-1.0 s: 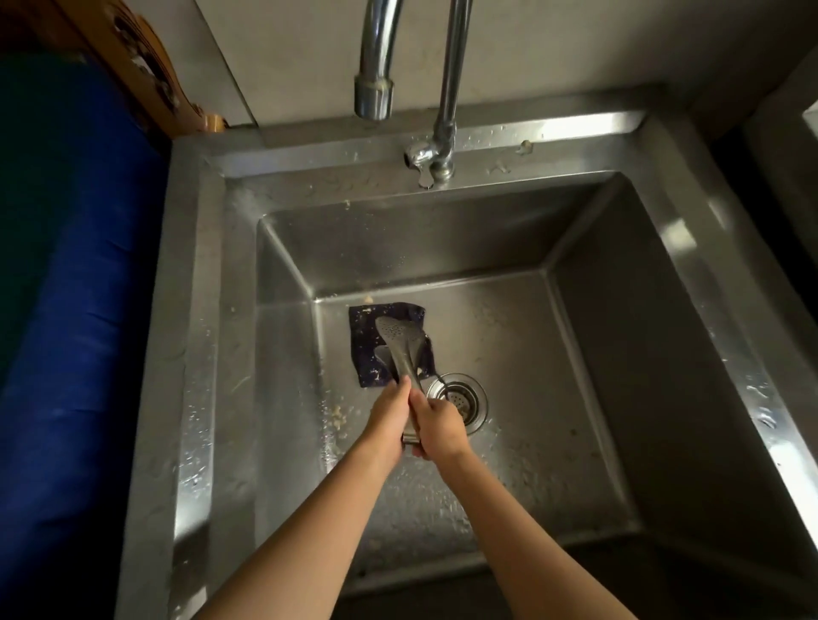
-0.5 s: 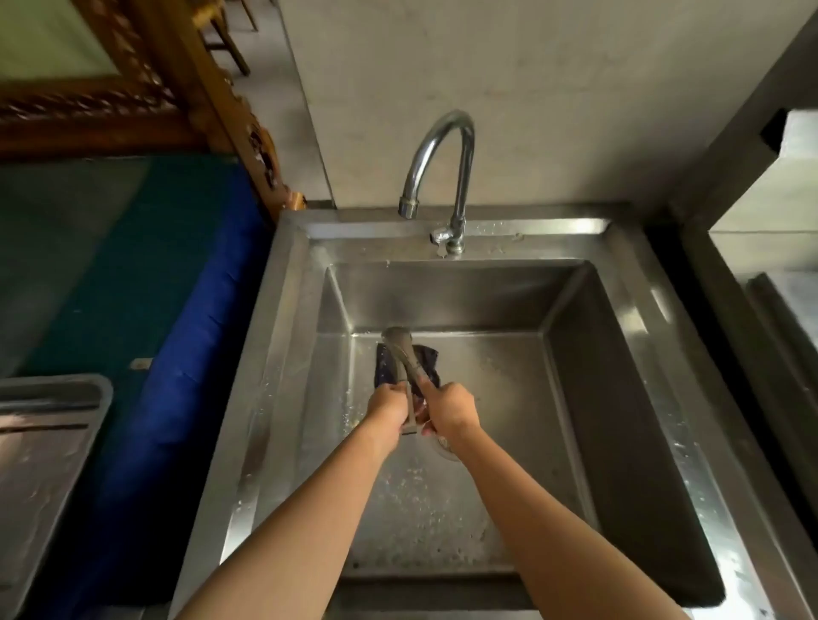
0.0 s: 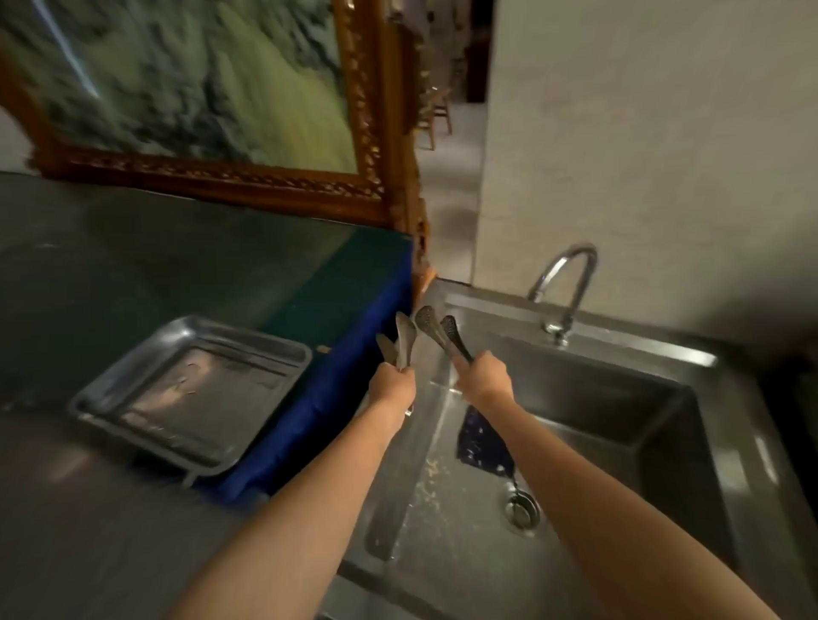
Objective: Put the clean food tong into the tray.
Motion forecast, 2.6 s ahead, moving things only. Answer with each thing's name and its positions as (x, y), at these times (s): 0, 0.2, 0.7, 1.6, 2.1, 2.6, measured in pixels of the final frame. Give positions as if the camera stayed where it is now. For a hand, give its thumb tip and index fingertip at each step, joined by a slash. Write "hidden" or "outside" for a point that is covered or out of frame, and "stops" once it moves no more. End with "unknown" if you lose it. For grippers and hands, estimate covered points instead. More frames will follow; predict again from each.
stainless steel food tongs: (401, 355) (316, 337) (131, 380) (175, 379) (217, 386) (185, 421)
stainless steel food tongs: (452, 345) (362, 317) (228, 346) (169, 338) stops
left hand: (406, 371)/(409, 376) (322, 351)/(322, 364) (140, 389)/(160, 409) (196, 385)/(216, 396) (168, 424)/(177, 425) (169, 430)/(176, 431)
right hand: (456, 356)/(468, 372) (380, 333)/(399, 336) (258, 357)/(280, 348) (159, 365)/(187, 390) (201, 391)/(225, 386) (187, 426)/(204, 404)

